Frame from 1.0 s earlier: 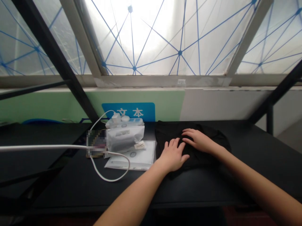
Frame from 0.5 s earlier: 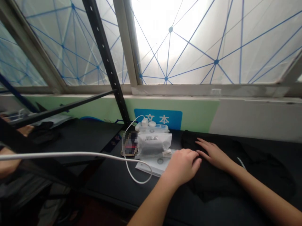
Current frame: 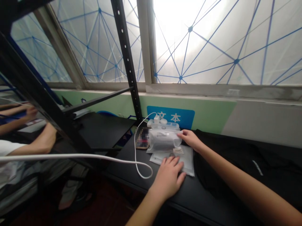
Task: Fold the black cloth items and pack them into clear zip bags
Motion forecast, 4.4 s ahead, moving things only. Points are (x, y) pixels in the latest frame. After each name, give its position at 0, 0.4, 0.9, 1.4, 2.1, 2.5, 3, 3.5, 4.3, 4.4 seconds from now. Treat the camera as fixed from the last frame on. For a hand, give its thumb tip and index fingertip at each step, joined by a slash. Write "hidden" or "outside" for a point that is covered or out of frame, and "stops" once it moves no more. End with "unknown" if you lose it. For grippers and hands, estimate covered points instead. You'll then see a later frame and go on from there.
frosted zip bag: (165, 140) (207, 127) (219, 147) (223, 150) (222, 149) (223, 149) (230, 156) (225, 156) (223, 151) (222, 151)
black cloth item: (164, 140) (205, 127) (220, 147) (223, 150) (222, 149) (224, 149) hidden hidden (222, 151) (220, 151)
left hand: (185, 174)/(186, 165) (191, 165)/(187, 157) (197, 141)/(191, 133) (204, 140)/(205, 140) (205, 138)/(207, 138) (206, 137)/(207, 137) (221, 148)/(225, 149) (218, 149)/(224, 151) (213, 151)/(213, 144) (212, 151)/(209, 143)
right hand: (176, 133)/(179, 136) (226, 123)/(226, 124) (241, 140)/(238, 143) (240, 141)/(240, 141) (238, 143)/(237, 141) (239, 144)/(237, 140) (223, 152)/(219, 147) (224, 149)/(219, 149) (243, 145)/(243, 142) (239, 147)/(240, 145)

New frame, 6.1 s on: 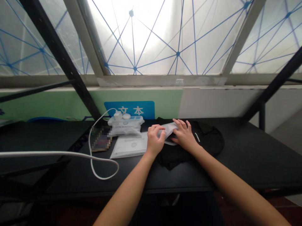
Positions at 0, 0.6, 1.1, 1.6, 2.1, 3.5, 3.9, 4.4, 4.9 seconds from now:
frosted zip bag: (168, 132) (166, 134) (153, 129) (147, 131) (131, 140) (130, 148) (131, 148) (131, 147) (127, 147)
stack of empty zip bags: (130, 145) (130, 145) (130, 145) (130, 145) (130, 145) (137, 163) (138, 161) (140, 157) (136, 158)
black cloth item: (170, 136) (172, 134) (175, 134) (184, 127) (188, 128) stops
left hand: (163, 131)/(165, 131) (156, 131)/(155, 130) (138, 126)/(139, 125) (132, 130)/(135, 125) (115, 131)/(121, 128) (137, 162)/(133, 148) (135, 160)/(135, 159) (137, 156)/(134, 156) (135, 158)/(131, 159)
right hand: (173, 137)/(172, 132) (174, 134)/(173, 135) (178, 139)/(178, 133) (183, 130)/(184, 124) (158, 141)/(152, 133) (153, 155)/(155, 157) (150, 165)/(148, 158) (142, 139)/(144, 143) (135, 122)/(137, 120)

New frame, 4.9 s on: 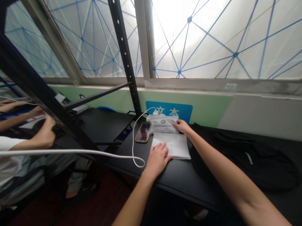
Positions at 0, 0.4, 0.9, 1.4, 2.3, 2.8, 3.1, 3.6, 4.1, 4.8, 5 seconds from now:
frosted zip bag: (171, 145) (169, 132) (177, 133) (177, 133) hidden hidden hidden hidden hidden hidden hidden
frosted zip bag with logo: (164, 124) (203, 128) (209, 145) (200, 134) (175, 133) (170, 131) (172, 131) stops
stack of empty zip bags: (176, 158) (174, 142) hidden hidden (166, 141) stops
black cloth item: (231, 141) (231, 141) (231, 141) (231, 141) (231, 141) (231, 140) (223, 133) (213, 137) (217, 144) stops
black cloth item: (164, 126) (200, 129) (199, 146) (192, 136) (174, 134) (169, 130) (172, 131) stops
left hand: (172, 157)/(168, 157) (169, 141)/(168, 141) (189, 130)/(190, 130) (190, 123)/(190, 124) (169, 126)/(173, 127) (195, 135)/(199, 138) (214, 144)/(215, 141) (206, 139)/(202, 128) (225, 156)/(220, 143) (208, 143)/(194, 130) (206, 142)/(203, 136)
right hand: (172, 122)/(173, 120) (214, 128)/(215, 129) (221, 145)/(220, 144) (219, 146)/(216, 141) (186, 129)/(182, 130) (233, 145)/(236, 133) (227, 141)/(233, 133) (234, 139)/(236, 146) (231, 145)/(239, 149) (258, 151)/(258, 145) (256, 146)/(256, 141)

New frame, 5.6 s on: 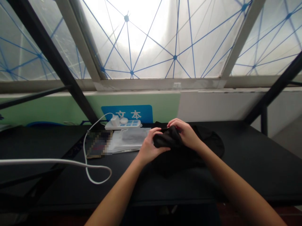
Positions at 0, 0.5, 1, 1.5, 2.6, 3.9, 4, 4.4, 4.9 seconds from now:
frosted zip bag with logo: (131, 137) (131, 137) (131, 137) (131, 137) (131, 137) (137, 141) (139, 140) (142, 137) (140, 143)
black cloth item: (168, 138) (177, 115) (191, 144) (192, 143) (188, 142) (176, 156) stops
black cloth item: (133, 136) (133, 136) (133, 136) (133, 136) (133, 136) hidden hidden hidden (141, 142)
left hand: (170, 150)/(161, 130) (170, 125)/(169, 123) (179, 159)/(185, 156) (176, 153)/(180, 152) (186, 141)/(178, 132) (139, 145)/(142, 146) (133, 145)/(136, 144) (121, 142)/(123, 140) (121, 146)/(122, 145)
right hand: (171, 132)/(170, 131) (183, 107)/(183, 103) (226, 134)/(225, 131) (209, 150)/(211, 148) (205, 126)/(203, 123) (152, 143)/(152, 147) (155, 141)/(155, 144) (164, 132)/(163, 135) (159, 136)/(157, 133)

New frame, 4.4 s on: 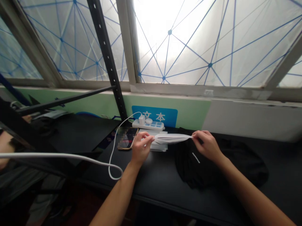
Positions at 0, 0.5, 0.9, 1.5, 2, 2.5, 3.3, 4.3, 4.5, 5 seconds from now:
frosted zip bag with logo: (171, 138) (168, 143) (166, 149) (165, 141) (166, 135) (157, 139) (160, 123) (152, 139) stops
black cloth item: hidden (169, 142) (167, 146) (170, 142) (225, 114) (215, 141) hidden (214, 145) stops
left hand: (153, 139)/(154, 137) (154, 142)/(155, 142) (157, 148)/(158, 147) (152, 140)/(153, 143) (149, 135)/(149, 141) (142, 135)/(143, 138) (138, 134)/(139, 131) (151, 148)/(154, 145) (155, 148)/(154, 145) (156, 148)/(155, 143)
right hand: (194, 138)/(193, 140) (189, 140)/(187, 137) (169, 148)/(167, 143) (170, 143)/(169, 139) (226, 119)/(229, 112) (208, 148)/(206, 141) (161, 122)/(159, 119) (162, 153)/(161, 150) (162, 153)/(162, 152) (161, 153)/(163, 154)

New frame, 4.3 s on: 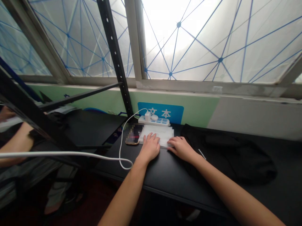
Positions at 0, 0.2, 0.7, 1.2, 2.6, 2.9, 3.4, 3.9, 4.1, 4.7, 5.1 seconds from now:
black cloth item: (222, 142) (222, 142) (222, 142) (226, 138) (231, 138) (223, 139) (222, 138) (226, 140) (226, 145) (229, 150) (241, 153)
left hand: (157, 143)/(160, 140) (161, 143)/(161, 141) (163, 143)/(161, 138) (169, 138)/(167, 133) (208, 147)/(210, 143) (200, 137)/(206, 136) (201, 135)/(207, 133) (200, 141)/(204, 142) (203, 150)/(203, 150) (212, 141)/(211, 143) (213, 133)/(215, 133)
right hand: (168, 148)/(167, 145) (168, 148)/(168, 147) (167, 148)/(169, 149) (220, 139)/(221, 137) (249, 133)/(251, 134) (238, 135)/(240, 134) (237, 135)/(238, 134) (254, 138)/(254, 134) (251, 144)/(251, 138) (243, 151)/(239, 149) (276, 135)/(272, 134)

